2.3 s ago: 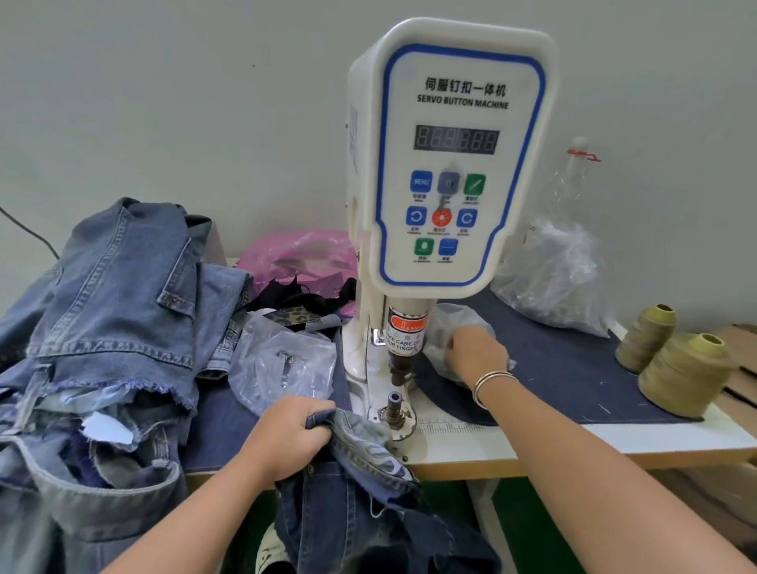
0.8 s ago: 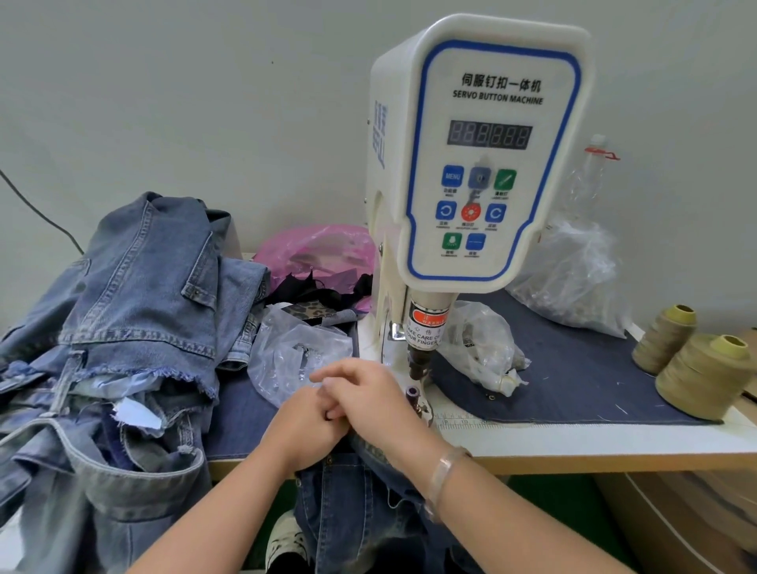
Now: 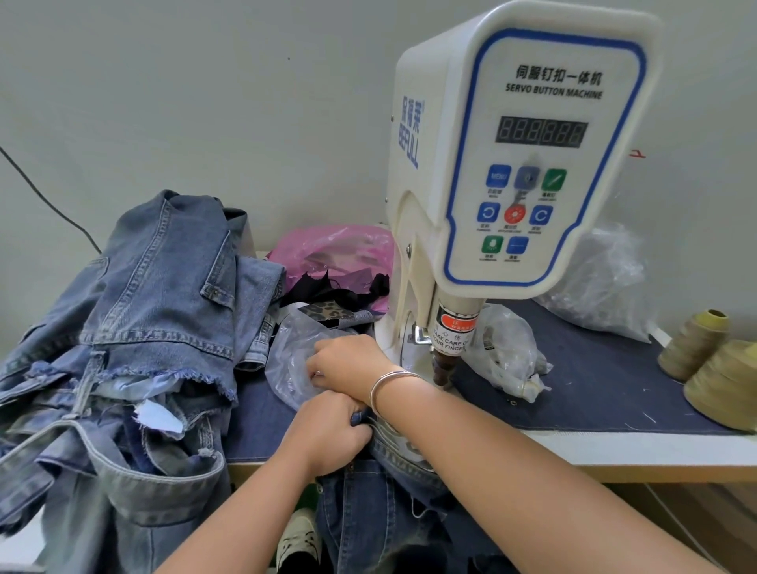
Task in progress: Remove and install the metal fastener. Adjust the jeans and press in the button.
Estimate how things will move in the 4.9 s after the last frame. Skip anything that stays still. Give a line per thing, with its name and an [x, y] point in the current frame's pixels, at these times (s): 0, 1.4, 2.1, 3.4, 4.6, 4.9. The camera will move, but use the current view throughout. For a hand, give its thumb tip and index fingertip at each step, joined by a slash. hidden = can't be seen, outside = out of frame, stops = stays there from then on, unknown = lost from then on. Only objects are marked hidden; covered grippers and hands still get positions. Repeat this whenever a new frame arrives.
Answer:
dark blue jeans: [384, 509] [383, 514] [397, 528] [412, 492] [416, 475] [417, 476]
small metal tack: hidden [319, 359] [435, 395] hidden hidden hidden
left hand: [359, 430]/[336, 421] [359, 432]/[342, 433] [355, 426]/[347, 423] [375, 391]/[430, 373] [363, 404]/[379, 370] [358, 404]/[369, 371]
right hand: [314, 365]/[306, 369] [324, 353]/[320, 358] [467, 401]/[466, 409] [458, 484]/[425, 464] [446, 369]/[446, 359] [445, 371]/[442, 367]

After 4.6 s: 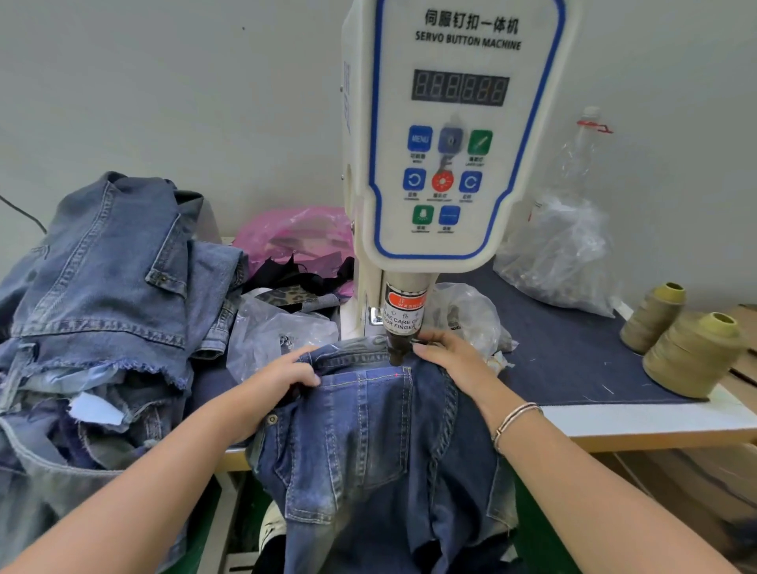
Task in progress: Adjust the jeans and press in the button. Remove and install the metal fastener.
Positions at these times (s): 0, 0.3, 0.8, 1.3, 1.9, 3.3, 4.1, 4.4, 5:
dark blue jeans: [378, 456] [379, 456] [376, 457] [376, 457] [377, 475] [373, 504] [353, 494] [357, 497] [357, 501]
metal rivet cap: hidden hidden hidden [397, 375] [404, 430] hidden hidden hidden hidden
metal rivet cap: hidden hidden hidden hidden hidden hidden hidden [438, 334] [397, 364]
left hand: [321, 387]/[341, 353] [316, 388]/[331, 355] [310, 388]/[330, 356] [308, 386]/[331, 357] [340, 356]/[350, 364] [345, 438]/[371, 456] [320, 399]/[338, 415] stops
right hand: [411, 350]/[411, 340] [410, 352]/[406, 348] [404, 352]/[408, 352] [404, 352]/[406, 351] [415, 389]/[413, 386] [464, 332]/[456, 332] [469, 333]/[468, 336] [441, 333]/[446, 346] [396, 368]/[387, 373]

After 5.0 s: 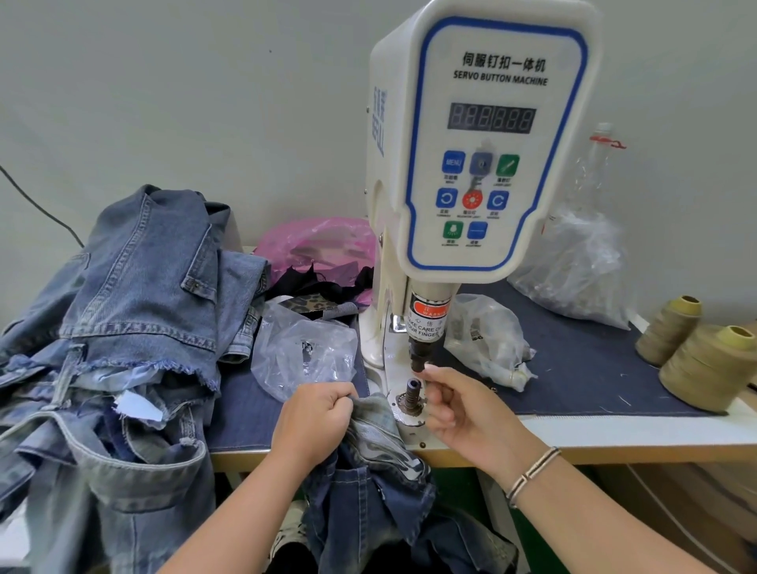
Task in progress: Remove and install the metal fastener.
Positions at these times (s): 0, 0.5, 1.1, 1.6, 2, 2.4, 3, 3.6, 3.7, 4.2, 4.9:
dark blue jeans: [378, 503] [379, 502] [370, 506] [365, 504] [364, 505] [368, 507] [377, 517] [378, 512] [378, 512] [377, 513] [355, 483]
small metal tack: hidden hidden hidden hidden hidden [309, 340] [344, 371] [415, 378] [413, 379] [413, 379] hidden
left hand: [340, 402]/[358, 418] [341, 401]/[359, 418] [341, 401]/[344, 423] [344, 404]/[331, 423] [344, 406]/[329, 423] [345, 405]/[329, 425] [345, 402]/[358, 422] [341, 404]/[345, 420] [341, 404]/[345, 421] [341, 403]/[345, 420] [349, 350]/[374, 347]
right hand: [417, 374]/[409, 379] [423, 389]/[408, 377] [323, 342]/[316, 343] [314, 340]/[310, 347] [321, 338]/[312, 334] [313, 334]/[314, 335] [343, 365]/[345, 373] [414, 372]/[422, 377] [412, 374]/[422, 379] [416, 376]/[418, 383] [367, 469]/[364, 441]

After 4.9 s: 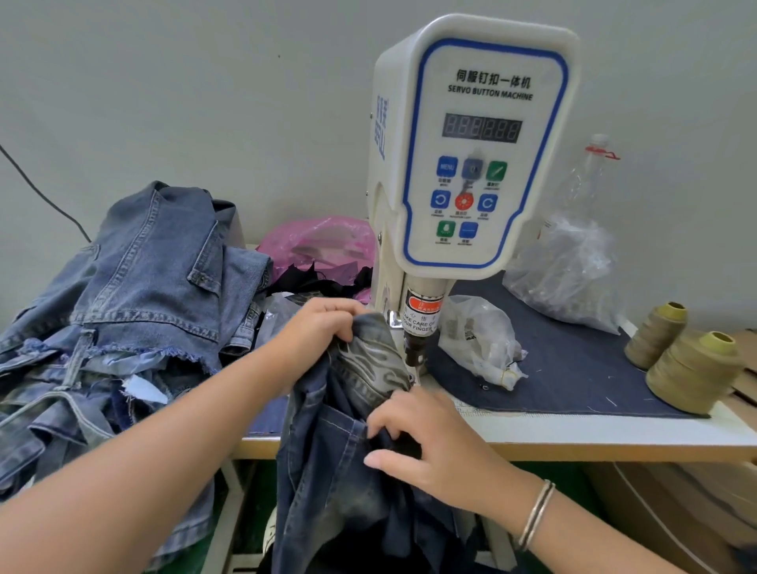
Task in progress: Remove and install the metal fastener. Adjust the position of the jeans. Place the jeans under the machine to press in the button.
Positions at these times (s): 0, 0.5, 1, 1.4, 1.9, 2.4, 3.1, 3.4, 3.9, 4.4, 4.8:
dark blue jeans: [349, 467] [342, 464] [368, 488] [347, 456] [377, 444] [368, 491] [372, 497] [375, 474] [392, 506] [401, 457] [388, 453]
left hand: [346, 343]/[370, 340] [326, 334]/[352, 318] [358, 416]/[359, 402] [273, 310]/[252, 273] [235, 344]/[266, 326] [416, 429]/[425, 381] [349, 386]/[424, 359] [330, 381]/[377, 312] [376, 436]/[393, 430] [391, 366]/[391, 347] [395, 358]/[388, 344]
right hand: [361, 454]/[358, 429] [358, 454]/[375, 447] [394, 393]/[385, 368] [381, 469]/[346, 419] [415, 334]/[422, 360] [403, 395]/[362, 398] [405, 432]/[372, 393] [427, 388]/[428, 362] [429, 419]/[432, 414] [435, 337]/[440, 330] [419, 378]/[417, 353]

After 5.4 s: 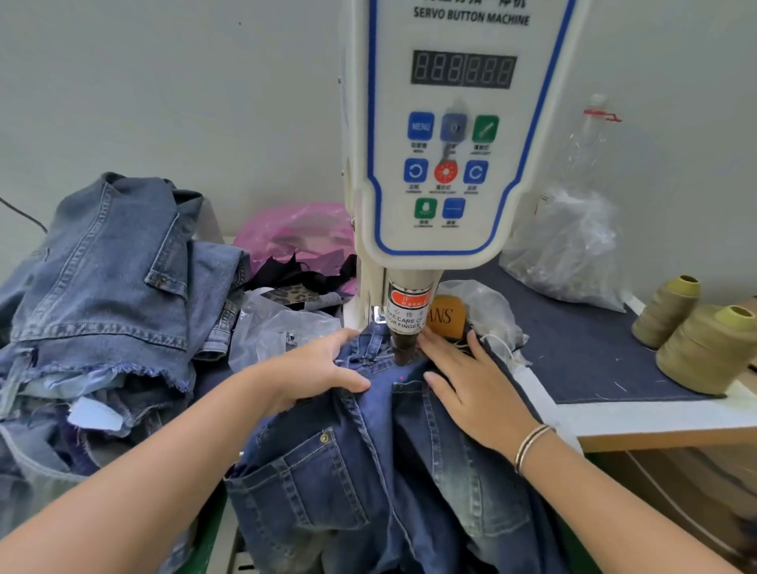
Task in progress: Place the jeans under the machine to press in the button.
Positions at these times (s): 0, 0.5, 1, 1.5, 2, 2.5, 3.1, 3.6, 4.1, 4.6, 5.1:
dark blue jeans: [384, 462] [394, 460] [395, 468] [394, 464] [396, 471] [397, 470] [396, 470] [390, 474] [385, 509] [381, 499] [377, 498]
metal rivet cap: hidden hidden hidden hidden hidden hidden [399, 374] [366, 407] hidden hidden hidden
left hand: [374, 386]/[360, 331] [361, 368]/[376, 335] [365, 377]/[376, 358] [377, 381]/[371, 352] [374, 377]/[371, 351] [374, 379]/[371, 351] [368, 381]/[371, 342] [335, 409]/[369, 352] [385, 408]/[381, 358] [351, 364]/[342, 387] [345, 364]/[331, 396]
right hand: [425, 370]/[416, 328] [422, 367]/[408, 336] [421, 375]/[409, 339] [420, 377]/[405, 340] [437, 377]/[408, 340] [438, 377]/[408, 340] [432, 379]/[405, 344] [419, 368]/[419, 336] [404, 428]/[389, 405] [477, 325]/[467, 338] [457, 319]/[457, 318]

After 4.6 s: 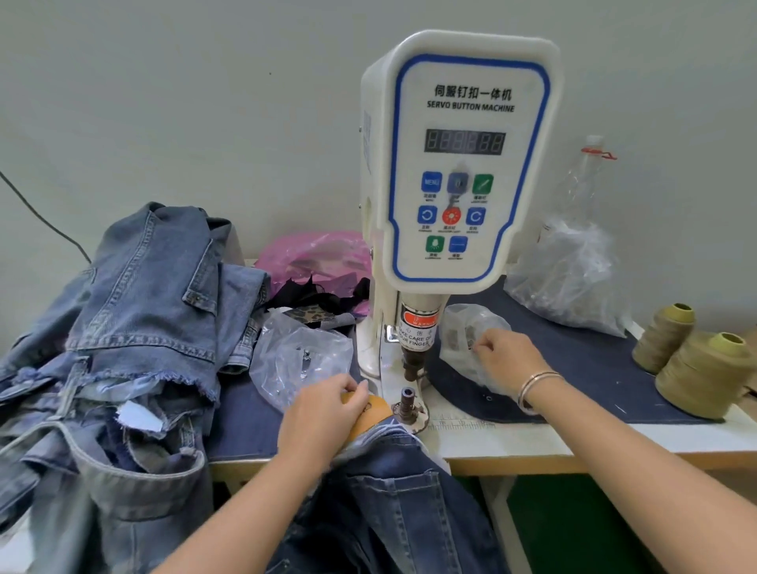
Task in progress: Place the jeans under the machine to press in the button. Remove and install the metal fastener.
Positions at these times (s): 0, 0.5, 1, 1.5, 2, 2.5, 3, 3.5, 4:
dark blue jeans: [390, 509] [386, 509] [394, 517] [396, 519] [381, 527] [385, 524] [366, 521] [367, 521] [380, 520]
metal rivet cap: hidden hidden [443, 362] [411, 382] [410, 380] hidden hidden hidden hidden
left hand: [364, 380]/[356, 401] [358, 379]/[345, 410] [356, 380]/[344, 412] [354, 382]/[342, 415] [355, 381]/[345, 412] [344, 403]/[343, 410] [333, 409]/[338, 421] [337, 407]/[343, 412] [343, 403]/[345, 408]
right hand: [482, 346]/[473, 359] [463, 340]/[463, 339] [441, 362]/[445, 371] [409, 386]/[402, 386] [401, 385]/[402, 385] [319, 361]/[311, 357] [313, 347]/[306, 343] [316, 350]/[308, 346] [302, 344]/[299, 345]

